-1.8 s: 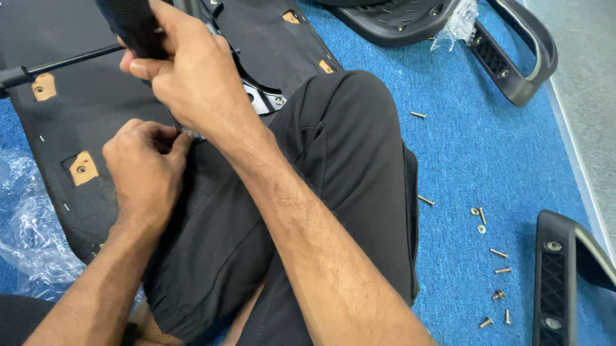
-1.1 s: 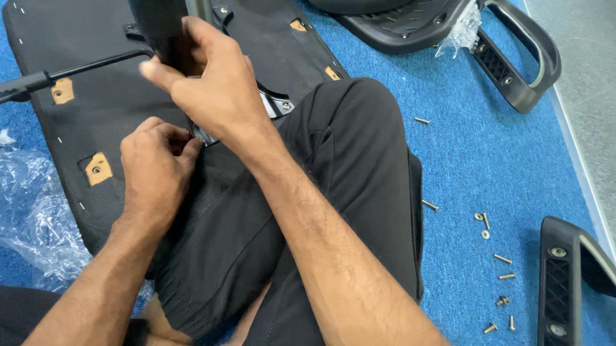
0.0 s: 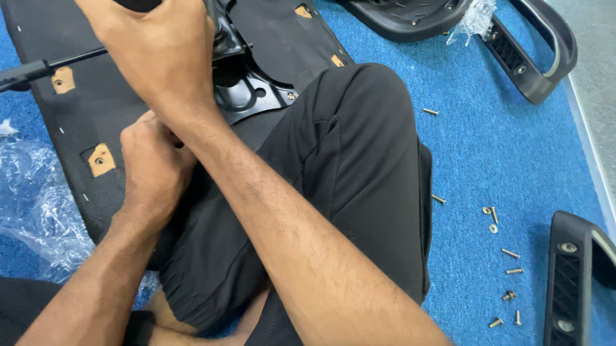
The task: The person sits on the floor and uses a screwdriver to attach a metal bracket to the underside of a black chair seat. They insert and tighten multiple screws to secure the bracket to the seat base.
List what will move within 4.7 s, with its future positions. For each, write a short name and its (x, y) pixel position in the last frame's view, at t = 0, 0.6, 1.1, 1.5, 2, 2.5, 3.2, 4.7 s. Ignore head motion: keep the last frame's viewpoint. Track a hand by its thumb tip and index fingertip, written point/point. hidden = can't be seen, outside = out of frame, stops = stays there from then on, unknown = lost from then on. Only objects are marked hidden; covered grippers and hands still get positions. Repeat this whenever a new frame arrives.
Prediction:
black-handled screwdriver: (146, 10) (146, 18) (171, 5) (150, 15) (164, 23) (149, 19) (150, 29) (160, 41)
left hand: (198, 133)/(187, 126) (197, 133)/(187, 134) (194, 132)/(184, 132) (204, 136)/(193, 127) (199, 134)/(188, 137) (201, 135)/(188, 131) (194, 135)/(186, 131) (204, 149)/(192, 150)
right hand: outside/(117, 38) (91, 38)/(141, 69) outside/(125, 11) (101, 9)/(124, 49) (110, 33)/(151, 68) (110, 18)/(132, 58) (97, 30)/(140, 72) (93, 48)/(144, 75)

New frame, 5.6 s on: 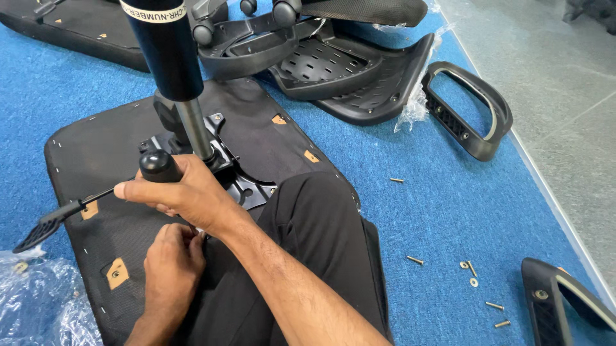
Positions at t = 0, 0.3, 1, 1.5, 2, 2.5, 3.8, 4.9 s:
black-handled screwdriver: (165, 175) (164, 176) (164, 169) (141, 188) (165, 176) (173, 158) (173, 167) (177, 160)
right hand: (122, 191)/(152, 201) (121, 193)/(151, 201) (135, 178)/(156, 197) (111, 193)/(130, 212) (122, 191)/(159, 200) (141, 174)/(166, 186) (133, 189)/(167, 195) (148, 173)/(169, 193)

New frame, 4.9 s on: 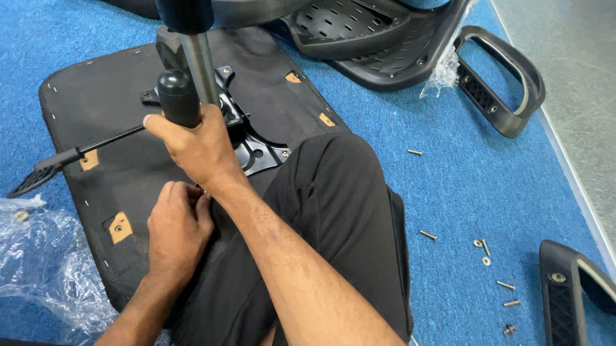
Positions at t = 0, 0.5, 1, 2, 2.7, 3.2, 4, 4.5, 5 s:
black-handled screwdriver: (183, 111) (167, 116) (183, 114) (172, 119) (155, 127) (178, 127) (181, 106) (187, 103) (156, 131)
right hand: (151, 123)/(174, 147) (142, 126)/(164, 152) (153, 126)/(177, 152) (139, 134)/(164, 158) (124, 155)/(154, 164) (132, 71)/(146, 116) (138, 75)/(157, 112) (150, 73)/(163, 114) (89, 107)/(135, 146)

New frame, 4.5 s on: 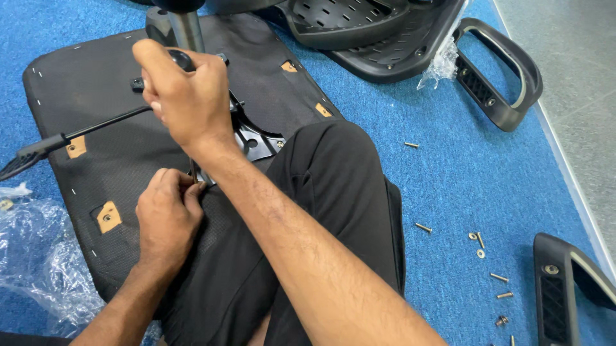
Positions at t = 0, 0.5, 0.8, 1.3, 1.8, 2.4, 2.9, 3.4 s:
black-handled screwdriver: (184, 86) (152, 113) (170, 104) (169, 85) (153, 92) (172, 99) (236, 148) (213, 176)
left hand: (199, 183)/(189, 185) (201, 184)/(189, 186) (203, 181)/(191, 184) (203, 182)/(191, 186) (205, 184)/(193, 177) (201, 184)/(191, 183) (199, 195)/(195, 176) (223, 205)/(206, 181)
right hand: (145, 52)/(159, 97) (80, 83)/(129, 129) (98, 72)/(152, 117) (122, 79)/(159, 115) (111, 84)/(130, 125) (130, 95)/(154, 132) (207, 144)/(213, 154) (171, 176)/(211, 182)

